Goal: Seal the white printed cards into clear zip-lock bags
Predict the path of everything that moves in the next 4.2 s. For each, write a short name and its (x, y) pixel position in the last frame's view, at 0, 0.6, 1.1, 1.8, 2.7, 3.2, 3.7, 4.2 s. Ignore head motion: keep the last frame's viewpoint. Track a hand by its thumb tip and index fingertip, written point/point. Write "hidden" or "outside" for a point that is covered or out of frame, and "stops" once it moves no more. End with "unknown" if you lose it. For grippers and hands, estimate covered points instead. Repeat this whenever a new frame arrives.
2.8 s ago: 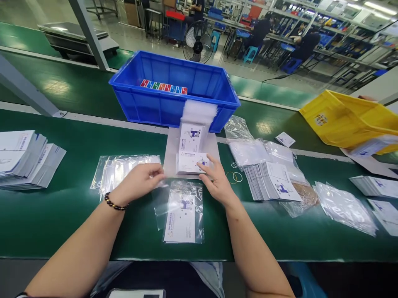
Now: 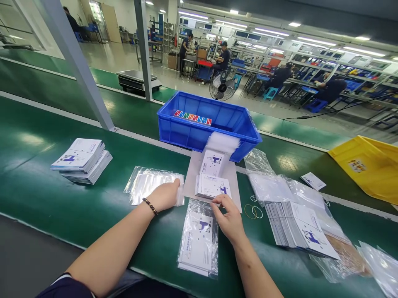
clear zip-lock bag: (157, 185) (197, 233) (209, 237) (209, 234) (205, 238) (201, 239) (200, 237) (201, 231)
white printed card: (215, 186) (215, 186) (215, 186) (215, 186) (217, 198) (197, 245) (198, 242) (200, 236)
left hand: (171, 194)/(178, 187) (206, 200)/(200, 210) (209, 210)/(197, 217) (201, 214)/(197, 214) (206, 216)/(202, 220) (209, 211)/(207, 208) (205, 208)/(201, 209) (203, 202)/(198, 205)
right hand: (214, 203)/(212, 205) (207, 210)/(198, 196) (207, 210)/(205, 215) (206, 219)/(207, 224) (236, 194)/(235, 191) (211, 216)/(211, 221) (212, 210)/(215, 215) (216, 207)/(219, 213)

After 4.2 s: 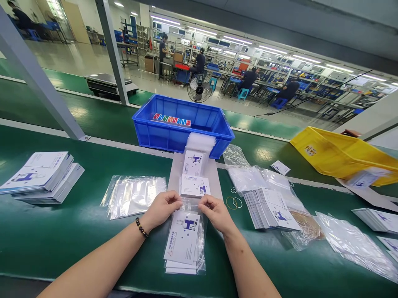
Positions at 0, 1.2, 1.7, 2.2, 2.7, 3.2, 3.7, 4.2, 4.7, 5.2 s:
white printed card: (183, 236) (183, 246) stops
clear zip-lock bag: (137, 196) (138, 195) (181, 231) (181, 234) (182, 233) (186, 235) (183, 231) (185, 234) (186, 240) (186, 239)
left hand: (185, 202)/(180, 206) (156, 198)/(163, 194) (186, 199)/(183, 207) (187, 206)/(180, 215) (185, 204)/(178, 213) (187, 204)/(179, 213) (181, 198)/(175, 209) (181, 211)/(176, 217) (186, 215)/(185, 221) (187, 216)/(186, 221)
right hand: (199, 204)/(202, 210) (194, 202)/(191, 204) (191, 207)/(182, 194) (190, 204)/(192, 215) (190, 203)/(188, 212) (190, 206)/(186, 212) (185, 211)/(181, 206) (198, 205)/(198, 210) (216, 186)/(219, 179) (210, 188)/(214, 182)

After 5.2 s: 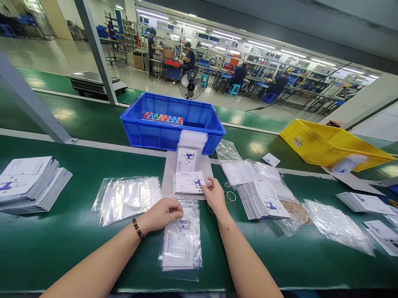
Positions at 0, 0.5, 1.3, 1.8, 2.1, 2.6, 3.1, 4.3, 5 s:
white printed card: (190, 181) (191, 205) (182, 236) (180, 235) (180, 239) (180, 239) (180, 239) (180, 239) hidden
clear zip-lock bag: (131, 199) (131, 199) (131, 199) (131, 199) (131, 195) (177, 229) (180, 231) (180, 234) (176, 235)
white printed card: hidden (189, 183) (189, 183) (189, 183) (189, 183) (189, 183) (189, 183) (194, 180) (175, 244)
left hand: (182, 213)/(181, 218) (183, 210)/(182, 215) (182, 203)/(179, 207) (179, 202)/(177, 204) (143, 200)/(138, 204) (178, 201)/(174, 209) (181, 200)/(173, 211) (177, 210)/(176, 215) (184, 205)/(183, 208)
right hand: (204, 184)/(208, 178) (202, 192)/(200, 191) (189, 203)/(192, 208) (187, 202)/(187, 204) (192, 195)/(190, 195) (182, 205)/(174, 193) (183, 203)/(182, 212) (202, 186)/(202, 179) (188, 209)/(188, 213)

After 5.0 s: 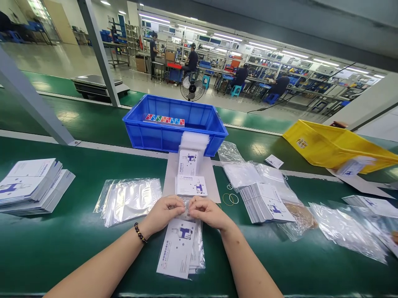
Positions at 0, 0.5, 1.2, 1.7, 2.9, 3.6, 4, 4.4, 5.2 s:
clear zip-lock bag: (178, 238) (179, 234) (183, 230) hidden hidden hidden hidden hidden hidden
white printed card: (176, 248) (177, 242) (180, 235) (180, 235) (180, 235) (180, 235) (180, 235) hidden hidden
clear zip-lock bag: (132, 200) (132, 200) (133, 196) (176, 221) (175, 227) (179, 237) (182, 236) (184, 233) (180, 233)
white printed card: (192, 185) (192, 185) (192, 185) (192, 185) (192, 185) (194, 182) (199, 179) (188, 217) (179, 238)
left hand: (185, 208)/(185, 211) (183, 205)/(178, 210) (155, 194)/(152, 194) (170, 201)/(172, 196) (172, 192)/(170, 201) (176, 212)/(173, 218) (179, 215)/(178, 221) (183, 209)/(182, 215) (182, 203)/(178, 208)
right hand: (189, 212)/(190, 216) (190, 207)/(192, 210) (195, 196)/(191, 191) (181, 208)/(178, 193) (182, 208)/(176, 210) (201, 190)/(203, 183) (212, 184)/(213, 181) (199, 199)/(197, 197) (189, 203)/(191, 208)

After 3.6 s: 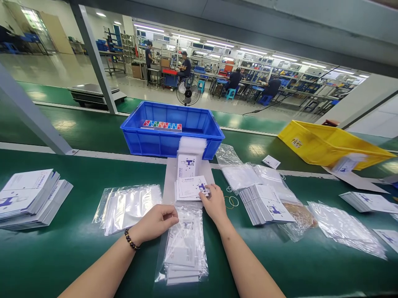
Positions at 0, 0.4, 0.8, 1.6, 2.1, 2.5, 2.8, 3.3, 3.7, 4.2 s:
clear zip-lock bag: (180, 244) (184, 243) (186, 239) (182, 240) (184, 236) (184, 238) (184, 238) hidden hidden hidden
white printed card: (194, 186) (198, 183) (189, 223) (181, 245) (184, 240) (184, 239) (184, 239) hidden hidden hidden
clear zip-lock bag: (131, 207) (131, 207) (131, 207) (131, 207) (131, 207) (131, 207) (129, 208) (171, 218) (182, 235) (185, 238)
left hand: (177, 219)/(174, 225) (180, 221)/(180, 227) (184, 215)/(183, 221) (183, 209)/(179, 214) (179, 208)/(177, 206) (162, 197)/(153, 205) (150, 209)/(141, 215) (171, 208)/(166, 217) (179, 199)/(176, 212) (185, 209)/(176, 221)
right hand: (201, 194)/(202, 187) (212, 188)/(213, 185) (200, 204)/(197, 202) (190, 208)/(192, 213) (190, 206)/(186, 206) (189, 209)/(185, 207) (187, 209)/(185, 209) (181, 213)/(179, 197) (184, 216)/(176, 200) (184, 213)/(183, 220)

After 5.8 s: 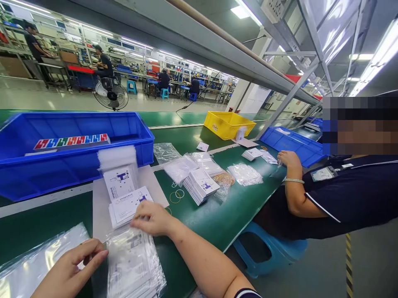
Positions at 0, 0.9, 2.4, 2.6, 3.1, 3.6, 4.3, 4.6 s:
clear zip-lock bag: (131, 261) (125, 270) (124, 272) (124, 272) hidden hidden hidden hidden
white printed card: (131, 204) (127, 241) (123, 282) stops
clear zip-lock bag: (40, 269) (40, 269) (20, 287) (18, 287) (117, 279) (119, 273) (112, 284) (119, 277)
white printed card: hidden (127, 208) (127, 208) (127, 208) (127, 208) (127, 208) (127, 208) (136, 201)
left hand: (108, 252)/(99, 269) (119, 242)/(119, 253) (67, 263)/(56, 277) (67, 261)/(60, 273) (111, 227)/(112, 245) (117, 237)/(107, 256) (106, 249)/(99, 261) (108, 249)/(106, 260)
right hand: (130, 223)/(134, 223) (137, 213)/(134, 215) (133, 217)/(130, 219) (128, 225)/(125, 230) (124, 235)/(110, 230) (129, 223)/(129, 235) (127, 235)/(133, 243) (145, 202)/(145, 196)

